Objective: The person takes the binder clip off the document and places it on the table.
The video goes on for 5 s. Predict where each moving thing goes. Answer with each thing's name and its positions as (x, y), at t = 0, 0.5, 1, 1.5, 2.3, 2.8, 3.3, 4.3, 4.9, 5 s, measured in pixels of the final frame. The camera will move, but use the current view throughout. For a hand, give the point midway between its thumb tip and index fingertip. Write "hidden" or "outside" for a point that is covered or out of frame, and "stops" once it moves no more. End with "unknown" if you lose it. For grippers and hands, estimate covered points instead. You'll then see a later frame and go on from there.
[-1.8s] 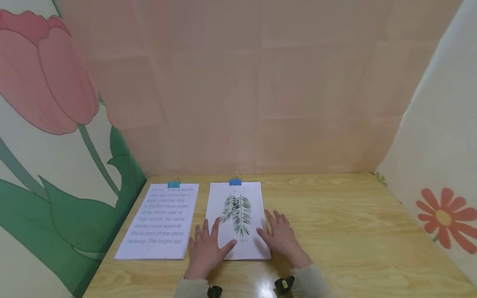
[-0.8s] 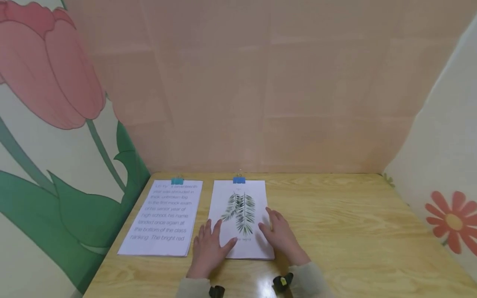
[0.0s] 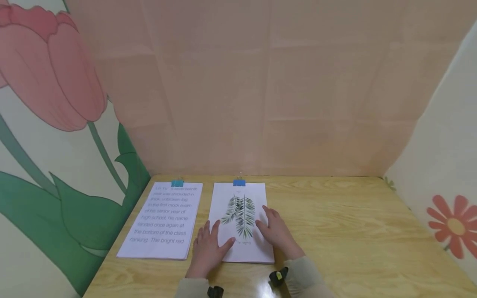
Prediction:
leaf illustration document: (241, 221) (241, 221) (241, 221) (241, 221) (240, 220) (242, 222) (243, 222) (244, 223) (247, 228) (248, 228)
right hand: (270, 214) (269, 212) (268, 207) (269, 202) (270, 199) (276, 201) stops

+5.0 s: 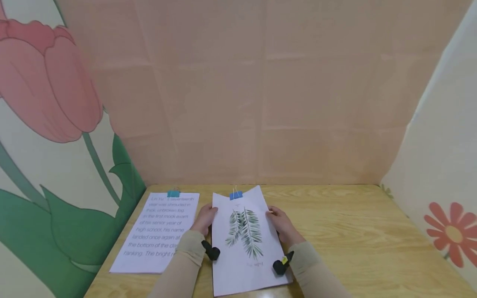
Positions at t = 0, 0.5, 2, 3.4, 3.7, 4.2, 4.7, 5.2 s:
leaf illustration document: (245, 238) (245, 240) (253, 243) stops
blue binder clip: (236, 195) (239, 192) (253, 192) (254, 195) stops
left hand: (226, 207) (226, 205) (237, 203) (238, 206) stops
right hand: (276, 211) (277, 214) (265, 175) (262, 183) (264, 184) (265, 187) stops

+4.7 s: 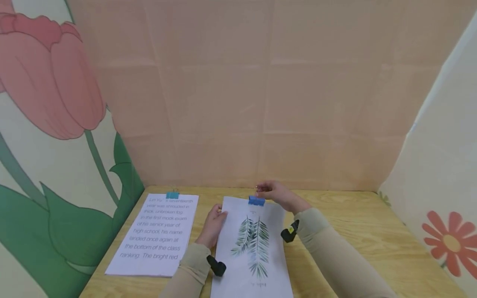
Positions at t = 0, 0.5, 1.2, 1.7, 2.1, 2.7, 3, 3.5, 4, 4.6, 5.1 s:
leaf illustration document: (252, 249) (252, 249) (252, 250) (251, 251) (251, 251) (250, 251) (250, 251) (250, 252) (254, 254) (264, 254) (270, 253)
blue binder clip: (256, 200) (257, 201) (257, 201) (258, 198) (261, 192) (269, 196) (276, 201) (289, 210) (295, 218) (308, 228) (313, 230)
left hand: (236, 211) (236, 212) (235, 212) (236, 213) (235, 213) (234, 213) (234, 213) (235, 214) (239, 216) (245, 218) (249, 221)
right hand: (265, 192) (265, 193) (266, 194) (269, 190) (274, 185) (282, 188) (289, 193) (301, 203) (309, 210) (321, 219) (326, 221)

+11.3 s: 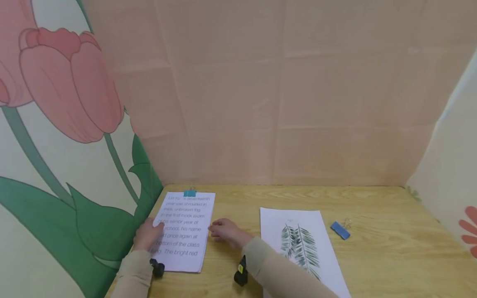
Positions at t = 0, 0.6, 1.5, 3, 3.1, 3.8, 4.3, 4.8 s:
printed text document: (178, 231) (179, 231) (188, 234) (208, 239) (208, 239) (216, 243) stops
teal binder clip: (189, 194) (190, 193) (196, 195) (212, 198) (212, 198) (216, 200) stops
left hand: (166, 223) (167, 221) (171, 225) (189, 224) (189, 223) (198, 221) (201, 212) (201, 212)

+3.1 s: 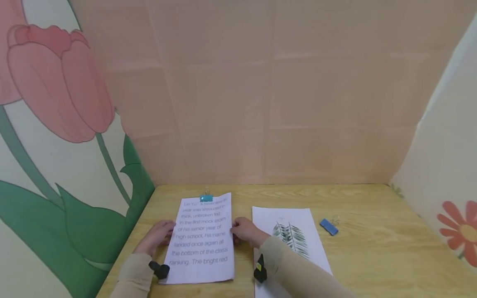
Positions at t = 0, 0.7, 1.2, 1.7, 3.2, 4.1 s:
printed text document: (202, 238) (210, 242) (210, 242) (211, 243) (215, 246) (215, 247)
teal binder clip: (206, 198) (210, 201) (210, 200) (212, 198) (228, 195) (228, 197)
left hand: (184, 224) (192, 221) (195, 213) (195, 213) (206, 209) (204, 209)

